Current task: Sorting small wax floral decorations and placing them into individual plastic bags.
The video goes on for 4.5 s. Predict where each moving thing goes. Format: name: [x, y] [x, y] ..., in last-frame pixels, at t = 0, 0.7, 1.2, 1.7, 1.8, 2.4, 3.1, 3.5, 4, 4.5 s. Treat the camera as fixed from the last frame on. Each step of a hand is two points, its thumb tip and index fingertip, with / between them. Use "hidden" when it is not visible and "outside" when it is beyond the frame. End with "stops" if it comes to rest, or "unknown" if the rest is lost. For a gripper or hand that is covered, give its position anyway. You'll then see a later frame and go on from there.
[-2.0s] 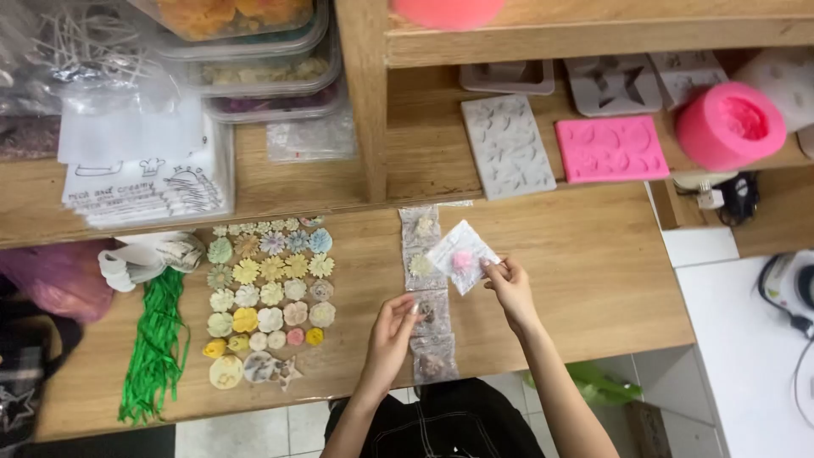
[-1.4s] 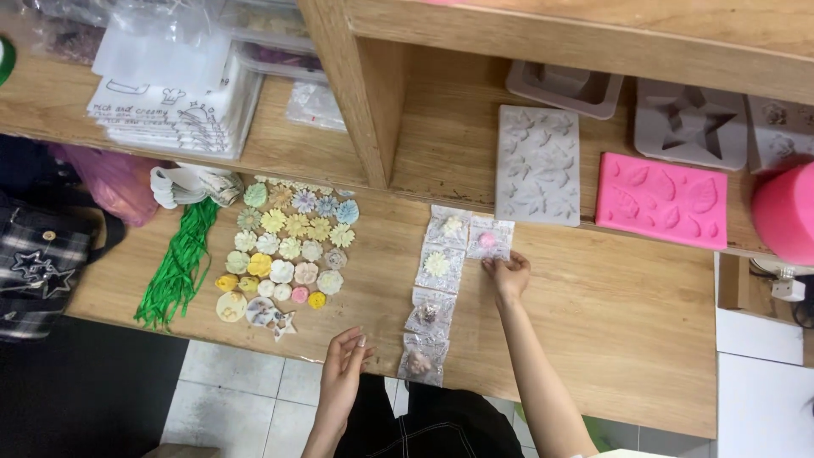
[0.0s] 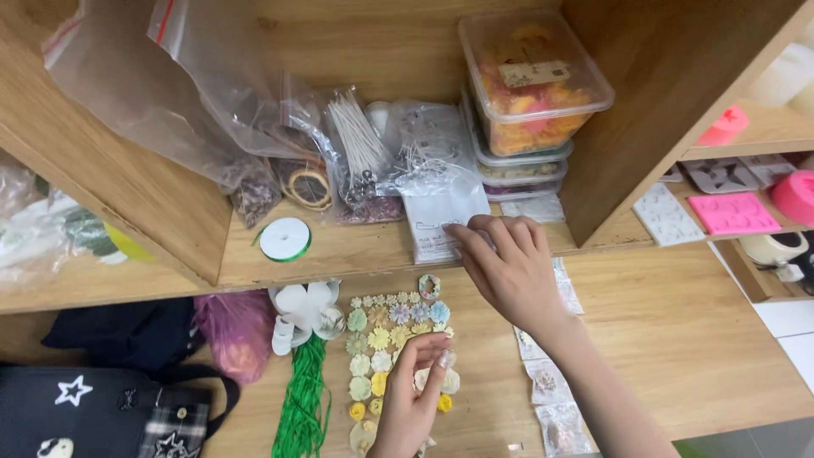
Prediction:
printed translucent plastic bag: [445, 219] [453, 224] [481, 333] [459, 332] [462, 337] [470, 344] [485, 390] [472, 438] outside outside
left hand: [444, 360]/[444, 341] [457, 354]/[458, 333] [477, 348]/[480, 330] [464, 352]/[478, 350] [461, 355]/[474, 358] [460, 355]/[467, 351] [466, 388]/[456, 366] [472, 432]/[476, 414] outside outside
right hand: [462, 252]/[453, 226] [470, 264]/[463, 248] [518, 332]/[518, 320] [479, 353]/[474, 323] [481, 348]/[481, 322] [500, 345]/[516, 303] [506, 376]/[512, 348] [502, 452]/[493, 426] outside outside

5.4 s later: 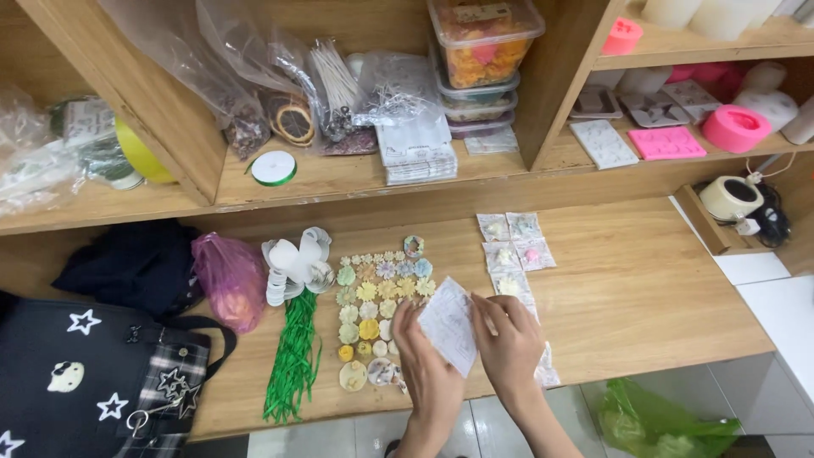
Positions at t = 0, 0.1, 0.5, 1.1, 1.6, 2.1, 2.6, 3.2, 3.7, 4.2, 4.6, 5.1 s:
printed translucent plastic bag: [449, 326] [453, 316] [429, 302] [432, 313] [439, 316] [433, 331] [424, 336] [407, 353] [408, 352] [405, 336] [388, 349] [357, 363]
small yellow wax flower: [426, 337] [426, 337] [426, 337] [426, 337] [426, 337] [426, 337] [426, 337] [426, 337] [426, 337] [426, 337] [428, 345] [436, 353]
left hand: [461, 338]/[417, 307] [422, 339]/[401, 334] [430, 317]/[425, 308] [431, 324]/[413, 299] [438, 340]/[421, 313] [440, 358]/[419, 305] [419, 359]/[399, 313] [396, 369]/[386, 319] [416, 363]/[384, 312] [390, 317]/[414, 324] [364, 335]/[389, 337] [332, 356]/[363, 349]
right hand: [475, 305]/[478, 297] [480, 298]/[482, 290] [439, 322]/[440, 308] [439, 325]/[435, 320] [445, 344]/[437, 327] [448, 352]/[449, 336] [444, 345]/[451, 340] [420, 346]/[430, 341] [419, 347]/[427, 344] [410, 325]/[418, 322] [422, 323]/[430, 310] [440, 348]/[429, 332]

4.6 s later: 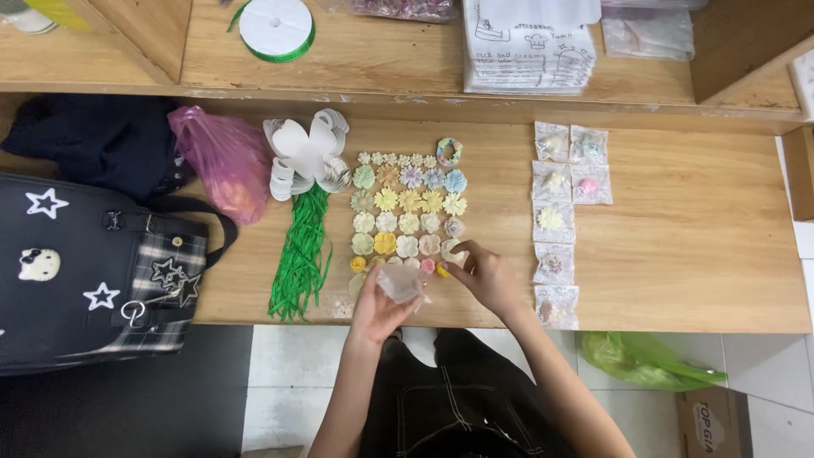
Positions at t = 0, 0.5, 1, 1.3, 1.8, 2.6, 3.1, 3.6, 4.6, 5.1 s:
printed translucent plastic bag: [399, 282] [364, 296] [380, 271] [385, 269] [391, 260] [425, 240] [449, 236] [466, 229] [494, 237] [495, 237]
small yellow wax flower: [443, 270] [446, 268] [450, 276] [455, 280] [441, 287] [432, 237] [455, 230] [468, 222] [485, 233] [480, 227]
left hand: [374, 265]/[402, 266] [335, 288]/[371, 279] [352, 260]/[387, 252] [360, 256]/[393, 251] [366, 245]/[378, 238] [403, 228]/[417, 191] [435, 232]/[445, 178] [451, 227]/[458, 172] [480, 223]/[492, 191] [483, 233]/[500, 221]
right hand: [447, 268]/[458, 251] [456, 277]/[446, 258] [449, 285]/[451, 268] [453, 288]/[457, 271] [459, 288]/[453, 278] [446, 275]/[451, 271] [463, 290]/[461, 287] [481, 257]/[468, 242] [485, 251]/[491, 232] [490, 278]/[508, 236]

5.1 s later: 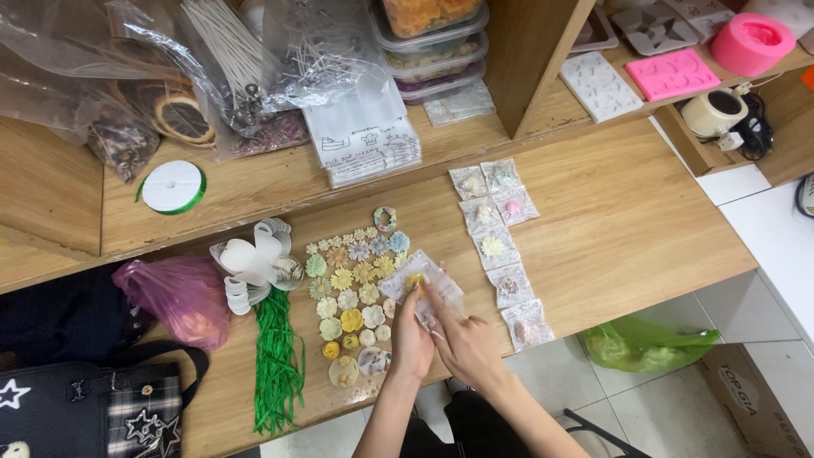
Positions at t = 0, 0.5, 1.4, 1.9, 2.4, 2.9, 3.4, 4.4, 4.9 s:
printed translucent plastic bag: [424, 288] [440, 314] [455, 339] [455, 341] [450, 291] [476, 312] [468, 320] [522, 257] [519, 246]
small yellow wax flower: [415, 282] [438, 302] [453, 344] [456, 349] [467, 288] [490, 304] [478, 313] [529, 252] [523, 242]
left hand: [413, 288]/[427, 272] [427, 307]/[438, 297] [415, 319]/[430, 313] [436, 316]/[424, 282] [442, 307]/[447, 304] [464, 315]/[472, 302] [482, 322]/[478, 308] [476, 327]/[450, 308] [430, 356]/[404, 346]
right hand: [431, 325]/[431, 284] [470, 326]/[457, 305] [488, 305]/[471, 304] [474, 318]/[482, 293] [453, 346]/[452, 332] [502, 292]/[508, 301] [490, 299]/[495, 299] [544, 253]/[535, 250] [535, 251]/[532, 250]

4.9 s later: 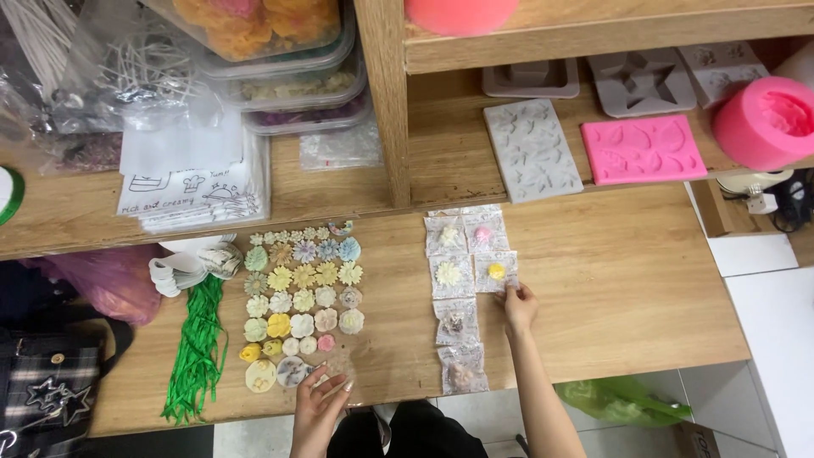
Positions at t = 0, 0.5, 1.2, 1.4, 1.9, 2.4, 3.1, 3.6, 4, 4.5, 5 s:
small yellow wax flower: [496, 271] [495, 274] [470, 288] [459, 294] stops
printed translucent plastic bag: hidden hidden [173, 182] [161, 183] [149, 196] [259, 310] [235, 426] [245, 451] [239, 377] [251, 357] [284, 348]
left hand: [345, 390]/[325, 369] [342, 384]/[326, 366] [299, 367]/[286, 347] [277, 380]/[265, 352] [210, 398]/[210, 364] outside/[41, 406] [197, 447]/[212, 422] outside/[216, 453] [188, 408]/[116, 377] [228, 405]/[177, 354] [273, 398]/[240, 337]
right hand: [509, 284]/[507, 281] [508, 284]/[509, 281] [310, 316]/[284, 314] [139, 271]/[73, 245] [86, 283]/[48, 272] [229, 376]/[236, 366] [192, 446]/[171, 418] [222, 435]/[223, 425] [262, 398]/[262, 370] [240, 423]/[237, 387] [236, 430]/[227, 410]

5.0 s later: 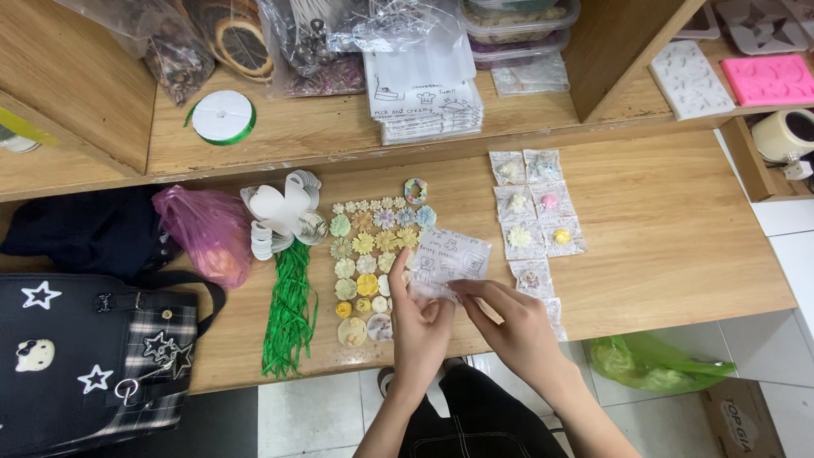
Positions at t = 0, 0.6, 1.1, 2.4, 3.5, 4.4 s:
printed translucent plastic bag: [449, 263] [430, 274] [439, 303] [443, 318] [329, 371] [325, 416]
left hand: [447, 302]/[408, 255] [440, 284]/[392, 239] [426, 314]/[411, 258] [403, 309]/[408, 310] [300, 369]/[332, 350] [291, 422]/[328, 394]
right hand: [464, 302]/[458, 284] [453, 297]/[452, 279] [457, 295]/[466, 295] [459, 311]/[468, 311] [433, 311]/[436, 294] [405, 323]/[407, 305]

